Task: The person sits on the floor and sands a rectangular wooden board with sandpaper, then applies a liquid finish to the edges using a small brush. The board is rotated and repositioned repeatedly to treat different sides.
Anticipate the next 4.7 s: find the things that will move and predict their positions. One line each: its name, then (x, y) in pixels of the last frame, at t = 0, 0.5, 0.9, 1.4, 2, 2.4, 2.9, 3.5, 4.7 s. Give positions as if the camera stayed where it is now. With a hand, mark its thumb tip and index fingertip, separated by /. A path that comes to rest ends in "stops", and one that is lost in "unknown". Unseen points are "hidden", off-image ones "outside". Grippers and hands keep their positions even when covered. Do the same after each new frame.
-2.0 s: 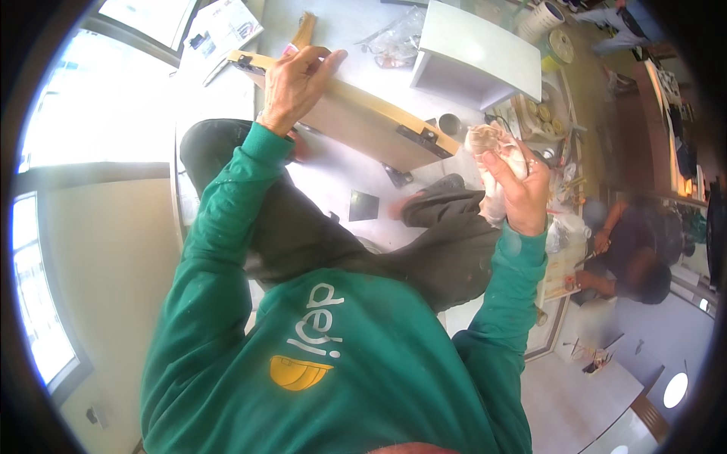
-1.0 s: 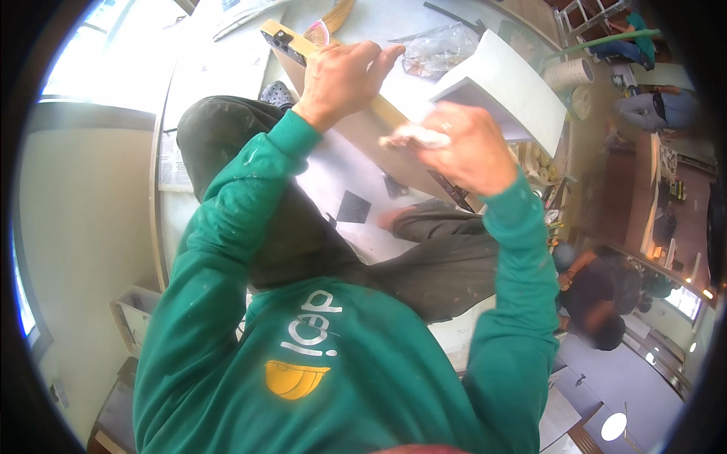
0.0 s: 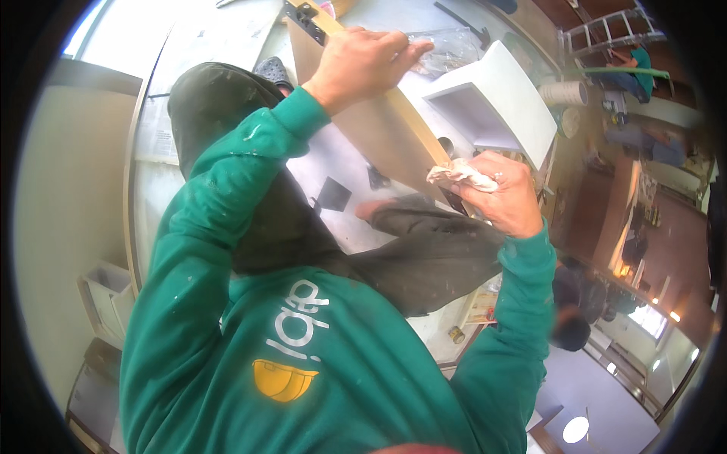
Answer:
rectangular wooden board with hinges: (375, 127) (374, 124) (373, 124) (382, 128) (379, 124) (385, 127) (373, 109) (359, 113) (355, 98)
crumpled off-white rag: (461, 177) (449, 162) (448, 163) (503, 167) (445, 159) (461, 178) (550, 268) (441, 342) (380, 200)
left hand: (425, 51)/(393, 55) (429, 52)/(392, 58) (428, 52)/(393, 56) (423, 50)/(394, 54) (425, 58)/(390, 63) (421, 49)/(388, 53) (393, 37)/(370, 26) (367, 21)/(345, 14) (363, 11)/(348, 8)
right hand: (462, 187)/(460, 170) (449, 166)/(448, 152) (452, 165)/(447, 152) (500, 173)/(497, 158) (439, 158)/(431, 144) (466, 178)/(460, 163) (382, 386)/(386, 385) (376, 385)/(391, 384) (368, 200)/(428, 179)

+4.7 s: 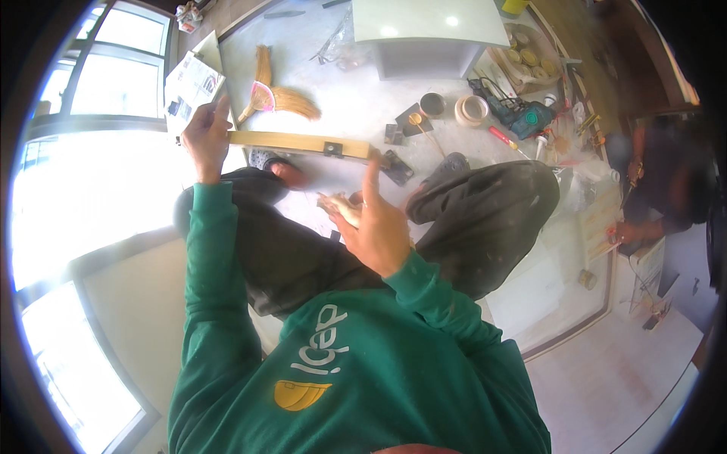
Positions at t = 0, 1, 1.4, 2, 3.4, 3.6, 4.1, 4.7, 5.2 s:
rectangular wooden board with hinges: (290, 145) (302, 135) (305, 135) (325, 139) (280, 130) (283, 129) (285, 128) (208, 188) (116, 256)
crumpled off-white rag: (343, 209) (416, 120) (433, 131) (434, 211) (427, 212) (433, 207) (438, 211) (484, 201) (395, 189)
left hand: (224, 101)/(223, 105) (206, 138)/(227, 122) (199, 128)/(225, 114) (170, 99)/(195, 93) (240, 84)/(229, 97) (237, 86)/(232, 100) (230, 93)/(222, 105) (174, 136)/(180, 123) (82, 280)/(96, 218)
right hand: (336, 215)/(376, 158) (401, 115)/(416, 96) (423, 124)/(429, 104) (440, 177)/(436, 173) (413, 190)/(429, 164) (419, 189)/(437, 166) (428, 189)/(447, 168) (483, 181)/(496, 164) (381, 163)/(384, 155)

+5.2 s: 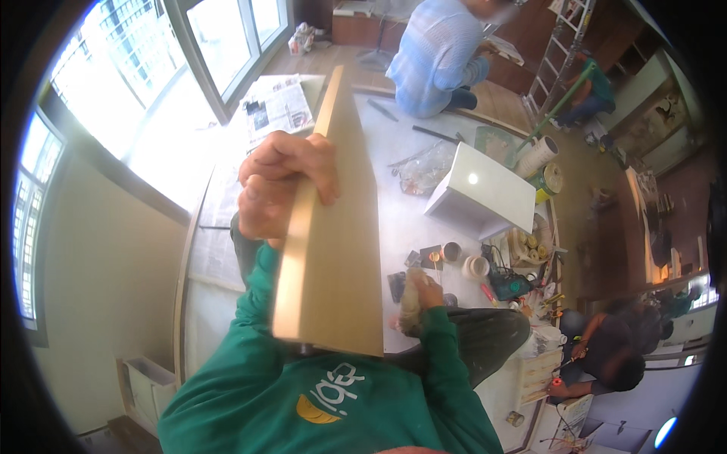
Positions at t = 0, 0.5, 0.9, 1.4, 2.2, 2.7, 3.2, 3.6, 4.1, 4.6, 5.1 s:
rectangular wooden board with hinges: (338, 227) (349, 236) (399, 242) (442, 235) (415, 198) (438, 210) (444, 227) (479, 250) (494, 278) (437, 255) (420, 230)
crumpled off-white rag: (411, 301) hidden hidden hidden hidden hidden (373, 325) (464, 374) (570, 345) (559, 318) (560, 318)
left hand: (237, 192)/(317, 169) (173, 182)/(382, 203) outside/(561, 355) (493, 313)/(544, 206) (383, 136)/(359, 113) (371, 162)/(332, 136) (400, 178)/(370, 116) (441, 150)/(381, 115) (468, 147)/(408, 134) (363, 84)/(329, 102) (205, 163)/(272, 176)
right hand: (413, 277)/(414, 272) (399, 250)/(384, 244) (405, 258)/(397, 247) (429, 270)/(424, 254) (447, 272)/(441, 251) (444, 297)/(433, 273) (409, 300)/(396, 293) (487, 368)/(477, 351) (588, 353)/(596, 329) (581, 308)/(585, 287) (590, 306)/(586, 288)

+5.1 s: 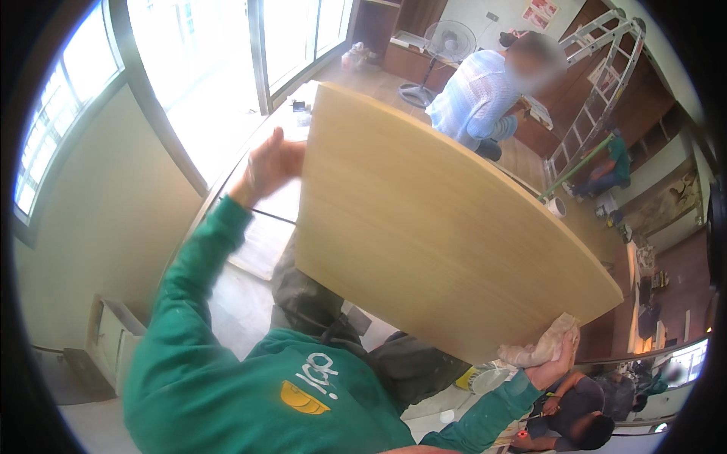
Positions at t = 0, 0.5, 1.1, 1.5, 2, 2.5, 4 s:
rectangular wooden board with hinges: (437, 227) (433, 213) (376, 217) (385, 255) (343, 257) (389, 242) (398, 227)
crumpled off-white rag: (542, 345) (547, 325) (432, 348) (417, 373) (475, 379) (494, 314) (499, 292)
left hand: (270, 121)/(321, 154) (316, 158)/(323, 192) (349, 38)/(361, 37) (376, 112)/(357, 122) (372, 128)/(353, 134) (428, 216)/(441, 183) (402, 298)/(414, 256)
right hand: (572, 335)/(570, 321) (571, 308)/(570, 297) (432, 335)/(426, 334) (415, 366)/(407, 354) (478, 378)/(467, 368) (494, 318)/(493, 311) (506, 295)/(507, 286)

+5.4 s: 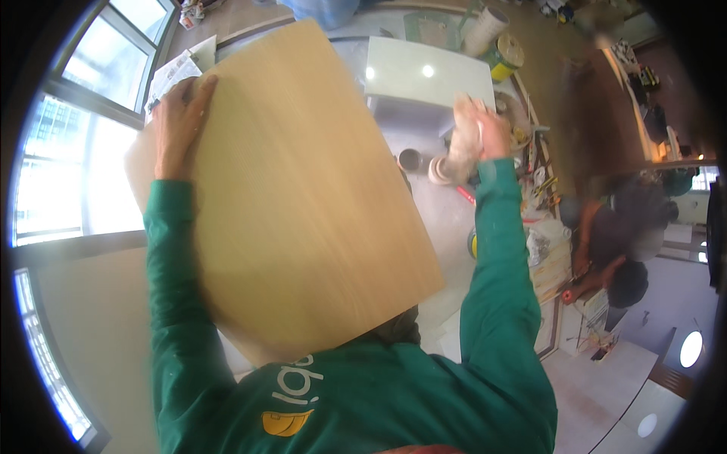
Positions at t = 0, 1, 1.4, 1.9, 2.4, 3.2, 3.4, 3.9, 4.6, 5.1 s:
rectangular wooden board with hinges: (290, 199) (273, 207) (272, 211) (275, 213) (264, 221) (269, 208) (275, 212) (294, 233) (308, 248) (286, 263)
crumpled off-white rag: (461, 142) (448, 176) (451, 171) stops
small thin brush: (404, 194) (404, 194) (397, 189) (400, 190) (445, 180) (374, 174) (383, 222) (403, 250) (378, 182) hidden
left hand: (206, 80)/(189, 79) (179, 91)/(172, 86) (179, 101)/(171, 93) (176, 98)/(162, 101) (140, 187)/(115, 182) (150, 223)/(154, 221) (154, 171)/(158, 191) (177, 165)/(167, 170) (162, 214)/(161, 222) (194, 313)/(198, 299)
right hand: (472, 107)/(473, 100) (452, 167)/(464, 159) (395, 188)/(387, 196) (404, 191)/(398, 189) (437, 178)/(432, 172) (375, 148)/(367, 140) (385, 188)/(379, 180) (397, 224)/(402, 208) (384, 155)/(385, 141) (391, 143)/(396, 131)

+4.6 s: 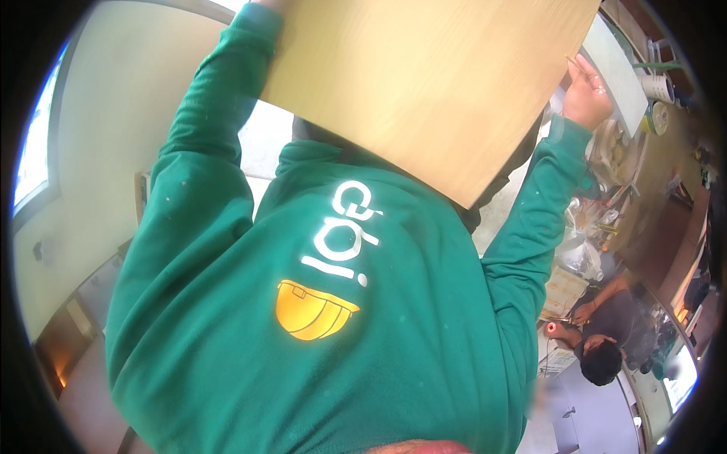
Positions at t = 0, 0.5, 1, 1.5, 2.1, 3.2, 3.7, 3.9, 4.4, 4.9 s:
rectangular wooden board with hinges: (437, 74) (424, 59) (433, 39) (429, 49) (414, 17) (396, 33) (434, 39) (433, 44) (406, 35) (419, 36)
small thin brush: (575, 66) hidden hidden hidden (609, 120) (577, 155) (547, 139) (535, 138) (515, 119) hidden
left hand: outside (279, 35)/(288, 34) (266, 124)/(281, 86) (271, 151)/(283, 126) outside outside outside outside outside outside
right hand: (570, 62)/(577, 56) (575, 63)/(582, 60) (593, 92)/(598, 88) (589, 93)/(595, 88) (602, 104)/(598, 96) (572, 147)/(571, 139) (546, 134)/(542, 127) (533, 132)/(528, 129) (510, 122)/(506, 123) (555, 142)/(562, 154)

